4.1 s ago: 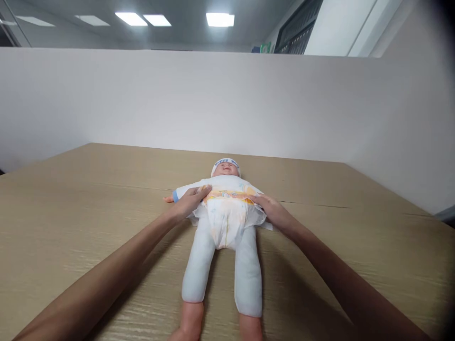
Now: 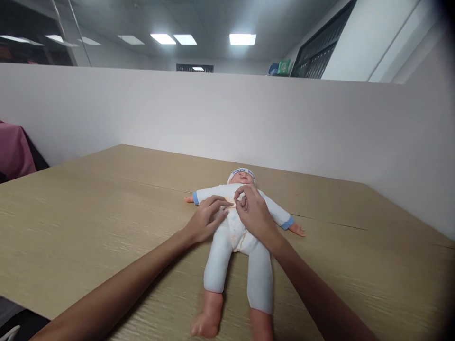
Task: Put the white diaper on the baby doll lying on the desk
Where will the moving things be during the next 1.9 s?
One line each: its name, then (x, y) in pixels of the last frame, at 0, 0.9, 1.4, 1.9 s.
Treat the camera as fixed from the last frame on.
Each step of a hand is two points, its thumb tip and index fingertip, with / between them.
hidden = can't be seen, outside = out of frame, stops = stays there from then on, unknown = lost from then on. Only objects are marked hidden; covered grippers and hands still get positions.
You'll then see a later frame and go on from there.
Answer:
left hand: (227, 209)/(232, 206) (242, 247)/(230, 247) (238, 245)/(226, 245) (236, 232)/(212, 231)
right hand: (239, 200)/(236, 199) (250, 253)/(249, 256) (249, 255)/(254, 249) (254, 252)/(266, 245)

